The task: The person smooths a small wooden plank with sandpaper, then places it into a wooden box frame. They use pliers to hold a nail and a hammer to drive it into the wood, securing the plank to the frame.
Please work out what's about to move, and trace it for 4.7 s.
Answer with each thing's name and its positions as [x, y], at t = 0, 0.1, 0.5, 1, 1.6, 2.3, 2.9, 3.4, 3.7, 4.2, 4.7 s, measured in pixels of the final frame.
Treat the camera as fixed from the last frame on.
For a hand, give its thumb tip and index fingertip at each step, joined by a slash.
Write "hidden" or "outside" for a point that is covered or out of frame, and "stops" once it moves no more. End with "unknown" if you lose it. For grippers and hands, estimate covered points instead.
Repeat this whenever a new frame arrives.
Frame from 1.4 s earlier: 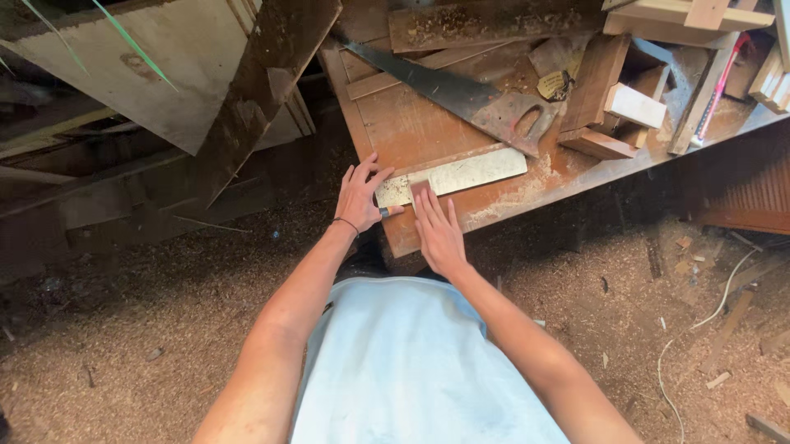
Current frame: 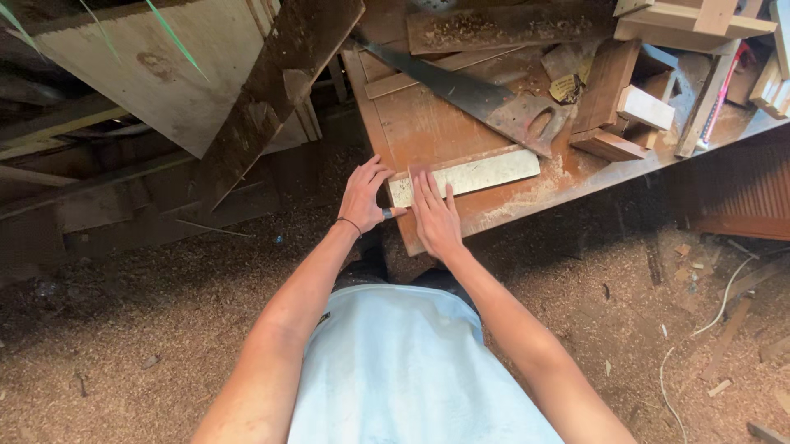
reddish-brown piece of sandpaper: [420, 180] [416, 163] [420, 181] [415, 182] [410, 192] [404, 192] [402, 186] [463, 169] [435, 160] [491, 142] [496, 159]
left hand: [405, 211]/[392, 172] [405, 211]/[392, 172] [406, 210]/[392, 170] [404, 210]/[390, 166] [398, 210]/[388, 168] [400, 208]/[392, 167] [398, 208]/[389, 169] [398, 213]/[388, 170] [401, 206]/[386, 166] [398, 205]/[385, 166] [415, 203]/[413, 167]
right hand: [415, 203]/[417, 176] [414, 200]/[417, 173] [412, 206]/[413, 177] [413, 215]/[413, 187] [402, 211]/[403, 181] [397, 210]/[397, 182] [397, 211]/[398, 181] [454, 192]/[459, 163] [452, 185]/[449, 151] [476, 174]/[481, 140] [490, 182]/[495, 148]

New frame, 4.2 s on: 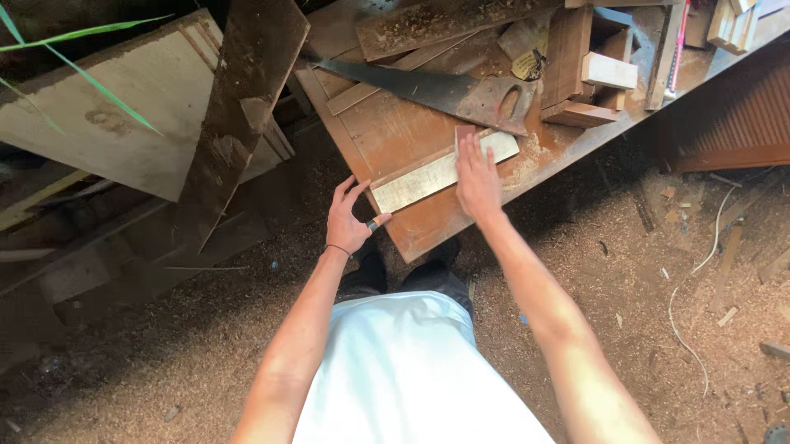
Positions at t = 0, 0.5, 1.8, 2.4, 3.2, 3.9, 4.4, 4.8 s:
small wooden plank with one white face: [444, 171] [439, 175] [438, 195] [432, 193] [487, 194] [494, 201] stops
reddish-brown piece of sandpaper: [465, 139] [474, 155] [508, 185] [529, 199] [561, 168] [565, 160] stops
left hand: [387, 218]/[366, 183] [403, 213]/[395, 179] [418, 217]/[414, 177] [486, 214]/[486, 169] [533, 206]/[538, 162] [542, 203]/[542, 158] [542, 206]/[541, 161] [544, 199]/[540, 156]
right hand: [457, 173]/[456, 139] [473, 178]/[471, 145] [495, 206]/[509, 182] [533, 217]/[531, 202] [568, 188]/[560, 171] [570, 181]/[561, 163] stops

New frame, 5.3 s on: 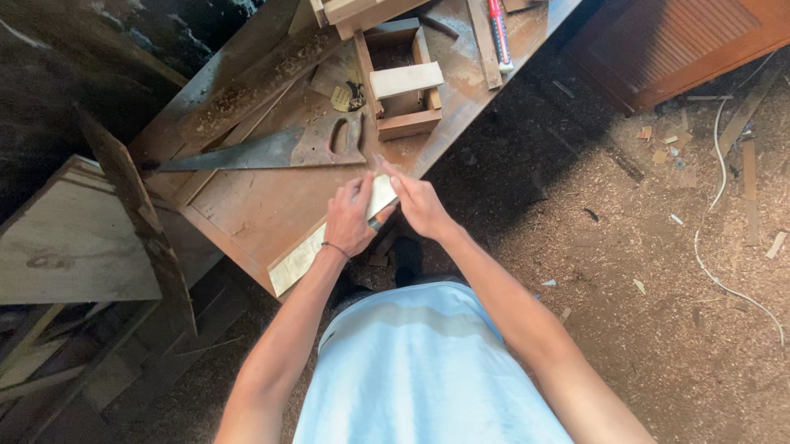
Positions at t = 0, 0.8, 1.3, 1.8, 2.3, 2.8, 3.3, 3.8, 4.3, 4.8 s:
small wooden plank with one white face: [333, 233] [323, 230] [325, 230] [329, 237] [325, 237] [323, 239] [321, 240] [325, 240] [325, 239] [306, 225]
reddish-brown piece of sandpaper: [383, 166] [401, 161] [381, 166] [380, 167] [382, 171] [373, 168] [379, 170] [380, 169] [380, 163] [393, 160]
left hand: [387, 207]/[364, 170] [379, 205]/[352, 165] [387, 210]/[361, 167] [391, 210]/[367, 171] [389, 209]/[363, 172] [386, 205]/[358, 172] [386, 207]/[358, 175] [385, 208]/[358, 174] [389, 213]/[363, 174] [365, 192]/[331, 157]
right hand: [394, 182]/[386, 168] [418, 176]/[407, 161] [396, 182]/[385, 165] [395, 179]/[383, 164] [396, 178]/[385, 166] [392, 182]/[382, 170] [393, 182]/[382, 172] [393, 182]/[382, 172] [393, 178]/[381, 166] [410, 172]/[394, 161]

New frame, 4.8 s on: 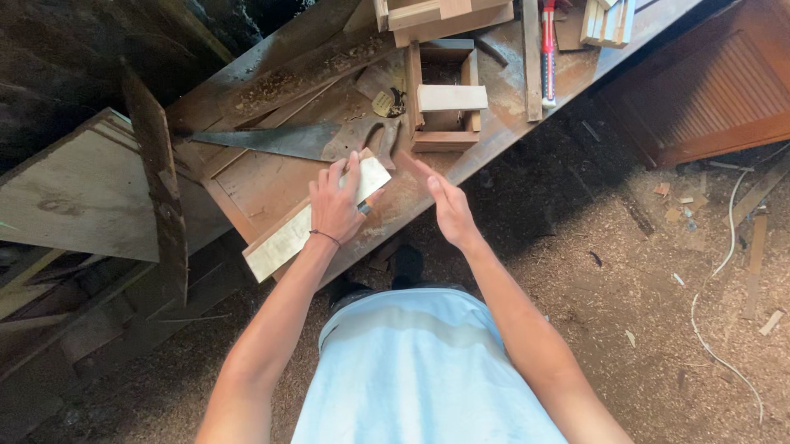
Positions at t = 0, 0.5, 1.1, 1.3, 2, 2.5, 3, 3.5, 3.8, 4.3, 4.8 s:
small wooden plank with one white face: [316, 216] [321, 215] [322, 201] [325, 211] [321, 221] [316, 225] [323, 233] [327, 231] [316, 226] stops
reddish-brown piece of sandpaper: [413, 168] [389, 166] [399, 164] [379, 143] [385, 165] [386, 165] [384, 161] [386, 155] [391, 169] stops
left hand: [379, 194]/[353, 154] [386, 194]/[357, 151] [382, 196]/[353, 144] [391, 201]/[360, 148] [388, 203]/[358, 157] [389, 208]/[366, 163] [392, 210]/[366, 166] [393, 207]/[368, 165] [389, 204]/[364, 161] stops
right hand: [428, 183]/[414, 169] [403, 181]/[388, 156] [410, 181]/[401, 152] [399, 183]/[389, 154] [403, 185]/[394, 159] [399, 183]/[390, 161] [400, 179]/[389, 161] [401, 179]/[390, 162] [399, 182]/[389, 162] [404, 179]/[393, 161] [406, 180]/[396, 164]

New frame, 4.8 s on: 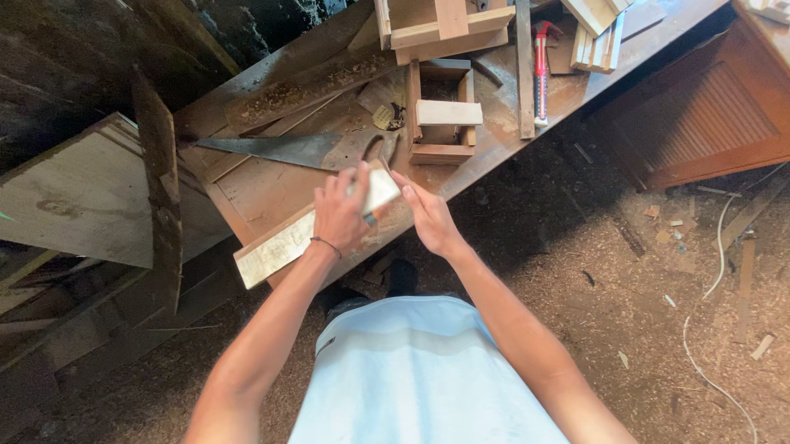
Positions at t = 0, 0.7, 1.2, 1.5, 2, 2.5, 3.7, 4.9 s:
small wooden plank with one white face: [316, 226] [315, 223] [321, 222] [304, 194] [340, 163] [284, 161] [323, 191] [333, 228]
reddish-brown piece of sandpaper: [390, 171] [392, 169] [393, 160] [389, 171] [406, 161] [405, 154] [389, 158] [397, 164]
left hand: [391, 207]/[369, 164] [390, 205]/[369, 162] [386, 207]/[368, 159] [366, 165]/[330, 123] [355, 175]/[337, 124] [207, 131]/[240, 97] [372, 209]/[364, 160] [400, 209]/[367, 169]
right hand: [407, 186]/[397, 171] [405, 186]/[396, 169] [404, 176]/[394, 159] [415, 185]/[401, 166] [429, 169]/[411, 154] [422, 155]/[406, 139] [408, 164]/[401, 149] [405, 174]/[394, 160]

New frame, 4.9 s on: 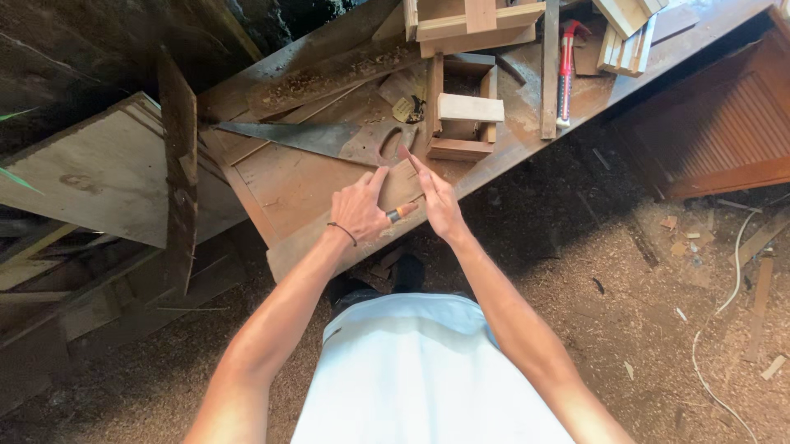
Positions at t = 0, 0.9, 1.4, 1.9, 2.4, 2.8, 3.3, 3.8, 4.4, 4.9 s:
small wooden plank with one white face: [344, 222] [335, 219] [340, 221] [338, 222] [330, 220] [331, 219] [316, 218] [272, 206] [252, 198] [253, 183]
reddish-brown piece of sandpaper: [412, 162] [406, 163] [404, 157] [398, 156] [393, 158] [387, 151] [365, 150] [354, 172] [229, 127] [252, 131]
left hand: [413, 207]/[381, 166] [405, 201]/[375, 165] [407, 205]/[378, 169] [403, 207]/[372, 168] [396, 198]/[365, 166] [395, 196]/[363, 163] [374, 192]/[342, 163] [256, 148]/[293, 161] [248, 150]/[280, 176] [260, 162]/[266, 159]
right hand: [420, 173]/[409, 157] [416, 174]/[407, 160] [414, 171]/[406, 158] [410, 170]/[398, 157] [405, 168]/[396, 156] [396, 163]/[386, 150] [378, 161]/[370, 151] [370, 151]/[357, 154] [255, 142]/[243, 123] [275, 150]/[265, 129]

